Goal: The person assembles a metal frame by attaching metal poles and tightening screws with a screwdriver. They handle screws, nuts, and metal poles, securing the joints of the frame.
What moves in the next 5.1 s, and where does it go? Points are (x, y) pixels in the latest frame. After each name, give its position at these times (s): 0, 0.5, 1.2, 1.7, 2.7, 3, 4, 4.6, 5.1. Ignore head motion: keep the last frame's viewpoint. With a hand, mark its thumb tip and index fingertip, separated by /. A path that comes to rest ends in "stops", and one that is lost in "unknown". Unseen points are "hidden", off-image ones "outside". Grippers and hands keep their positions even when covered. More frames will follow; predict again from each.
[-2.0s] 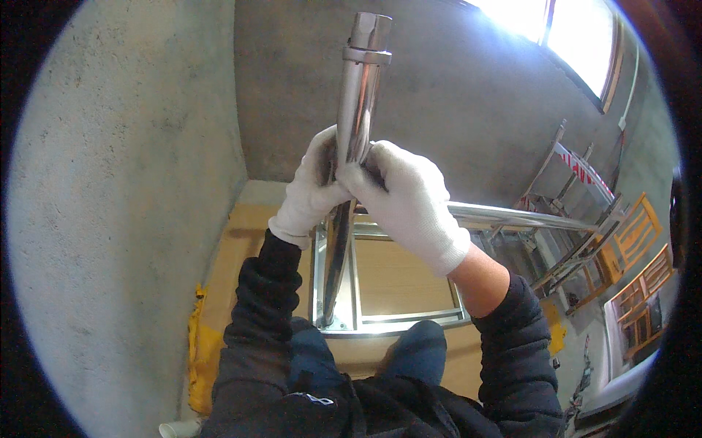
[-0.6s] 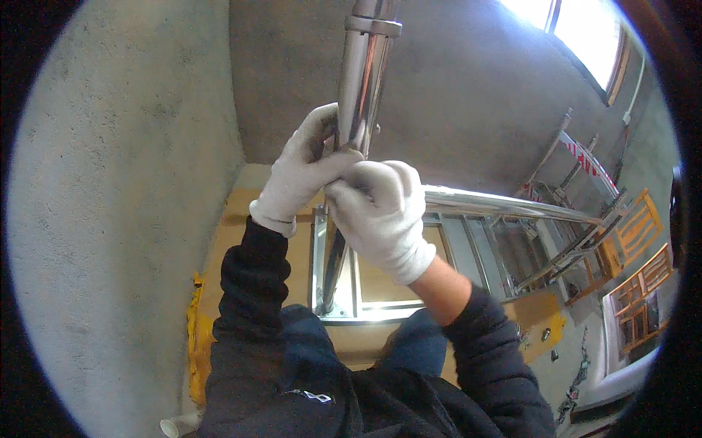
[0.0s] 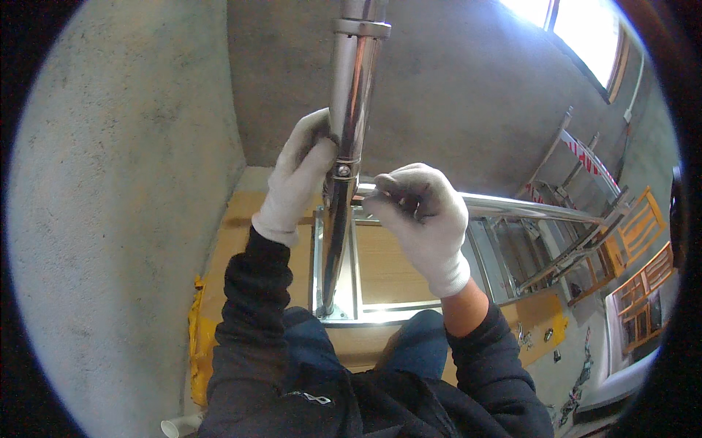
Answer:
small L-shaped metal hex key: (378, 195) (351, 208) (353, 182) (346, 186) (347, 185) (349, 188) (349, 185) (349, 180) (356, 174)
left hand: (329, 143)/(335, 114) (338, 234)/(331, 198) (313, 160)/(310, 126) (326, 155)/(330, 118) (328, 146)/(329, 113) (324, 150)/(329, 117) (327, 152)/(330, 116) (92, 112)/(158, 1) unknown
right hand: (372, 206)/(386, 180) (345, 226)/(357, 192) (357, 206)/(361, 194) (352, 204)/(356, 198) (351, 205)/(355, 196) (355, 209)/(357, 200) (352, 203)/(360, 198) (358, 199)/(360, 193) (380, 194)/(382, 189)

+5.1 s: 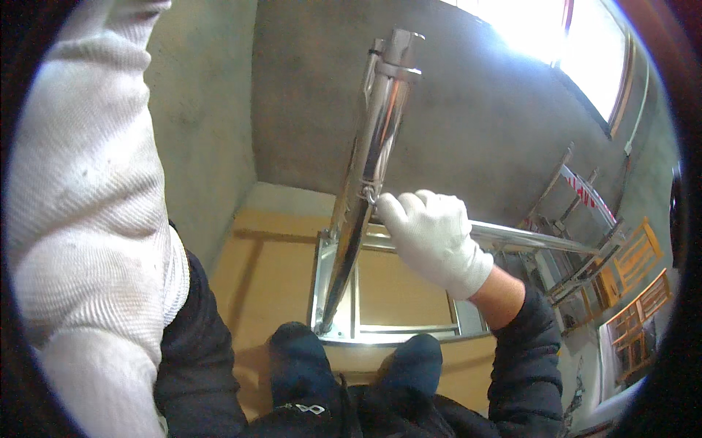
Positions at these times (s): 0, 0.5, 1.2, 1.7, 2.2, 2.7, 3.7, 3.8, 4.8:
small L-shaped metal hex key: (374, 201) (380, 208) (390, 217) (385, 211) (379, 215) (378, 213) (377, 209) (379, 208) (383, 227)
right hand: (394, 222)/(397, 217) (382, 217)/(376, 207) (398, 229)/(401, 220) (390, 224)/(400, 219) (383, 226)/(392, 223) (383, 228)/(393, 223) (401, 222)/(399, 215) (402, 221)/(401, 215) (334, 230)/(328, 207)

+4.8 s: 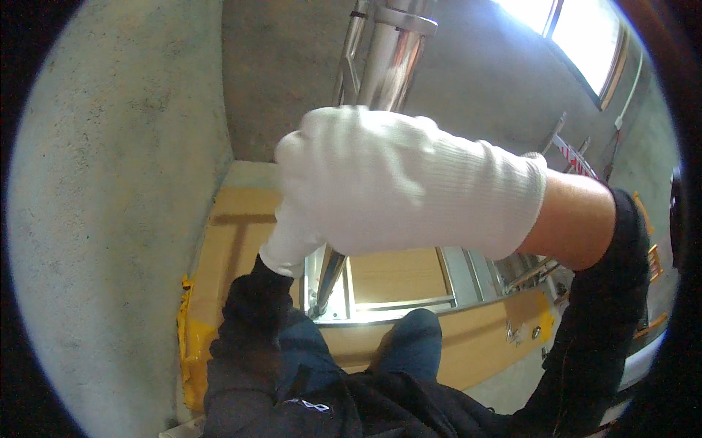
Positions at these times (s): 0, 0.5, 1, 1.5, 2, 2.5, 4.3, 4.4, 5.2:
small L-shaped metal hex key: (389, 203) (391, 213) (386, 237) (373, 210) (375, 191) (375, 192) (370, 193) (371, 193) (373, 186)
left hand: (366, 202)/(337, 144) (349, 191)/(328, 144) (371, 249)/(379, 223) (327, 206)/(337, 203) (344, 167)/(346, 133) (353, 173)/(348, 132) (359, 181)/(341, 131) (360, 182)/(341, 131) (372, 197)/(352, 125)
right hand: (333, 209)/(324, 182) (410, 211)/(406, 196) (395, 252)/(394, 241) (393, 227)/(389, 209) (389, 205)/(388, 193) (383, 209)/(388, 200) (376, 212)/(378, 205) (376, 211)/(378, 204) (384, 203)/(385, 190)

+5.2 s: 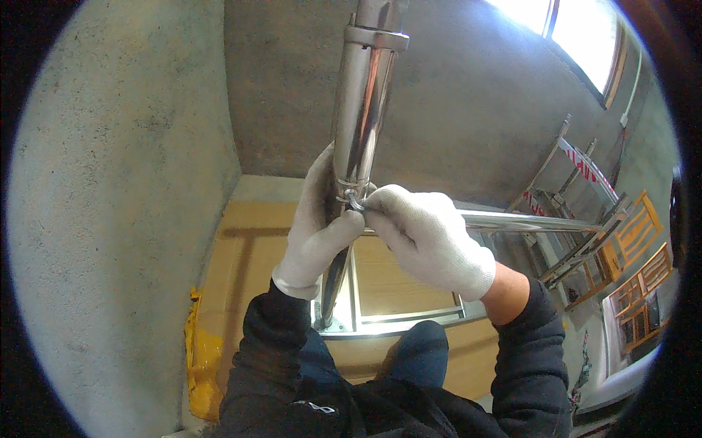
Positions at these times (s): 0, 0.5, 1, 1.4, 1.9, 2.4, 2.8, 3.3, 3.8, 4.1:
small L-shaped metal hex key: (358, 205) (371, 208) (361, 208) (363, 202) (358, 204) (358, 205) (362, 189) (376, 211) (366, 211) (367, 207)
silver round-head screw: (349, 194) (354, 193) (354, 193) (354, 193) (353, 193) (355, 192) (350, 191) (354, 197) (363, 191) (366, 193)
left hand: (356, 216)/(336, 143) (356, 207)/(333, 143) (328, 207)/(316, 187) (344, 198)/(328, 163) (347, 200)/(329, 156) (350, 202)/(332, 156) (336, 199)/(332, 157) (342, 201)/(335, 159) (370, 225)/(357, 194) (378, 231)/(361, 198)
right hand: (369, 221)/(370, 209) (393, 216)/(393, 205) (380, 226)/(381, 215) (374, 220)/(384, 213) (382, 224)/(385, 216) (381, 227)/(382, 219) (393, 205)/(393, 199) (389, 220)/(398, 214) (383, 225)/(390, 217) (380, 225)/(388, 217)

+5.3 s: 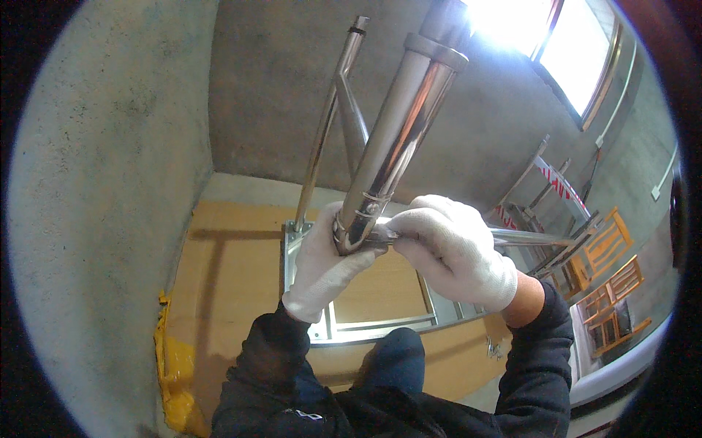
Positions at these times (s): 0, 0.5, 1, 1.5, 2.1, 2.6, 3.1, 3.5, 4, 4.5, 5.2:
small L-shaped metal hex key: (387, 232) (378, 217) (382, 218) (379, 214) hidden hidden hidden hidden (376, 241) (378, 270) (388, 220)
left hand: (379, 249)/(358, 213) (384, 245)/(356, 212) (382, 248)/(360, 212) (371, 249)/(358, 210) (383, 242)/(360, 208) (382, 246)/(362, 210) (359, 250)/(351, 226) (368, 243)/(355, 212) (393, 304)/(386, 283) (352, 284)/(365, 280) (344, 180)/(352, 156)
right hand: (395, 250)/(398, 233) (381, 231)/(390, 226) (380, 232)/(396, 229) (373, 230)/(395, 227) (412, 210)/(406, 203) (427, 246)/(395, 243) (334, 260)/(328, 245) (352, 312)/(351, 300) (376, 259)/(388, 239) (383, 279)/(386, 262) (385, 240)/(403, 240)

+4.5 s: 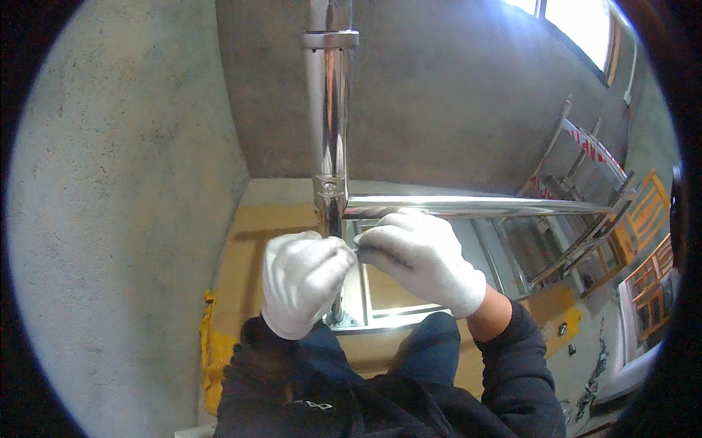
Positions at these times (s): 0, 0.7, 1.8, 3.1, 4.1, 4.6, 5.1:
small L-shaped metal hex key: (358, 250) (353, 200) (344, 182) hidden (344, 194) (344, 196) (343, 189)
left hand: (338, 265)/(341, 259) (310, 170)/(325, 146) (322, 165)/(338, 132) (326, 168)/(342, 137) (318, 169)/(334, 138) stops
right hand: (363, 258)/(364, 241) (353, 219)/(369, 218) (342, 195)/(343, 195) (346, 231)/(348, 217) (340, 211)/(348, 209) (333, 211)/(341, 212) (370, 201)/(377, 192)

